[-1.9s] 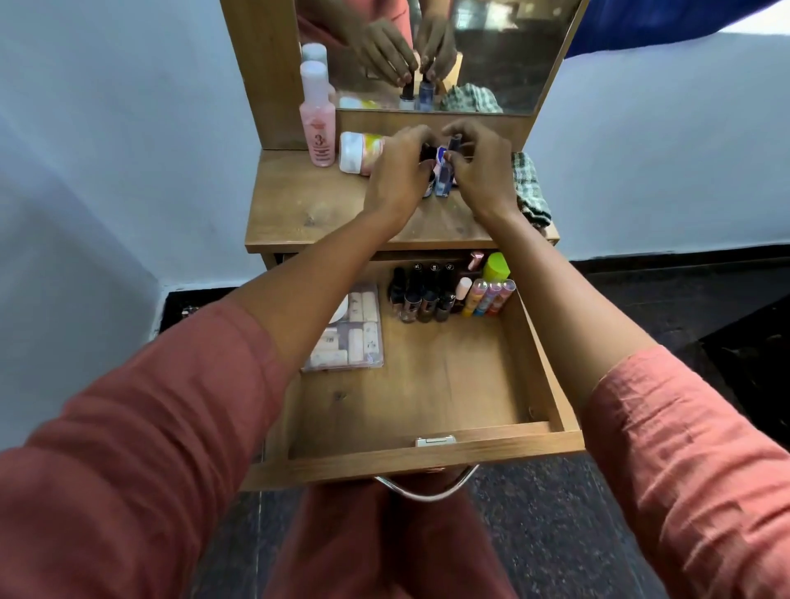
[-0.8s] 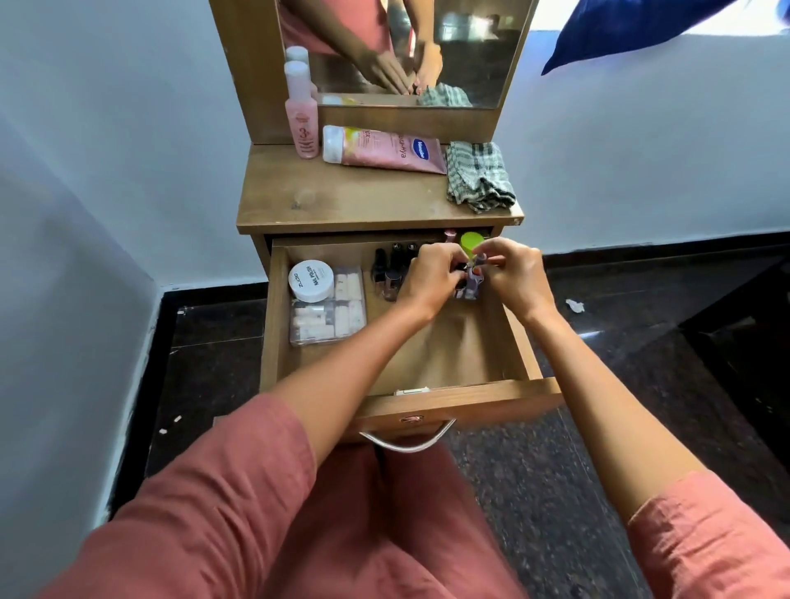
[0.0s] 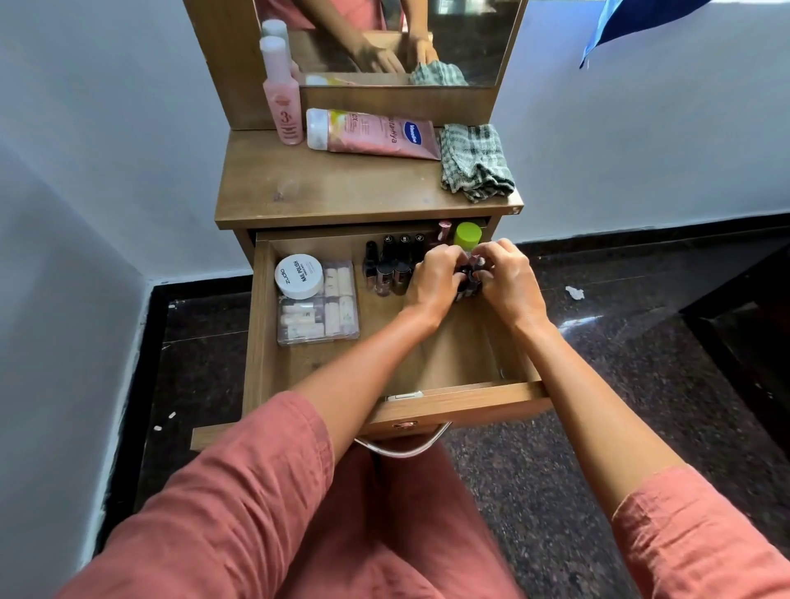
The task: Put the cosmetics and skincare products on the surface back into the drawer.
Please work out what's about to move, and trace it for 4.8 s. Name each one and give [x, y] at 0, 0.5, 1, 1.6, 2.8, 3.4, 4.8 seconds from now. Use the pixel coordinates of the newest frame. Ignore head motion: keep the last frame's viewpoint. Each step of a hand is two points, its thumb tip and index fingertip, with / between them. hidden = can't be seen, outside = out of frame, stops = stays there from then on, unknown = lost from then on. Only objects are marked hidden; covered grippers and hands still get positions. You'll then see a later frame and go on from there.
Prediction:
pink bottle with white cap: [283, 95] [283, 95] [283, 95] [289, 93] [306, 262] [331, 296] [366, 284]
pink Vaseline lotion tube: [373, 133] [373, 133] [373, 133] [353, 129] [408, 309] [423, 360] [424, 380]
left hand: [462, 275]/[463, 260] [433, 222]/[441, 216] [282, 129]/[272, 111] [294, 111]/[274, 100] [321, 277]/[293, 261] [343, 304]/[315, 280] [384, 298]/[356, 281]
right hand: [484, 274]/[477, 254] [476, 237]/[470, 225] [361, 147]/[365, 117] [349, 157]/[353, 111] [388, 325]/[386, 278] [413, 381]/[401, 333] [375, 322]/[378, 288]

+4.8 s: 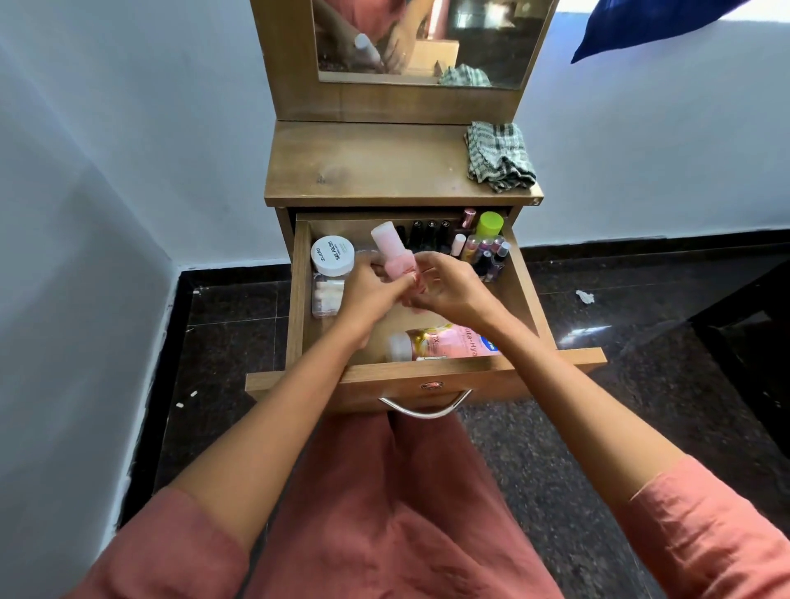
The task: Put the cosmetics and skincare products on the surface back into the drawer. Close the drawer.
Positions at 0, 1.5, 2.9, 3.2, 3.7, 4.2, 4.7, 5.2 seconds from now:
pink bottle with white cap: [399, 259] [465, 306] [471, 321] [471, 321] [471, 321] [471, 321] hidden hidden
wooden drawer with metal handle: [430, 382] [430, 382] [431, 381] [430, 379] [426, 362] [418, 300] [411, 251] [407, 228]
left hand: [415, 272]/[390, 257] [413, 303]/[398, 302] [417, 427]/[425, 414] [410, 431]/[413, 429] [407, 405]/[407, 409] [395, 331]/[400, 334] [389, 279]/[392, 282] [387, 252]/[390, 253]
right hand: [405, 295]/[408, 265] [480, 295]/[473, 290] [441, 424]/[428, 410] [434, 428]/[430, 415] [431, 402]/[429, 397] [429, 328]/[426, 329] [419, 276]/[419, 280] [415, 252]/[414, 256]

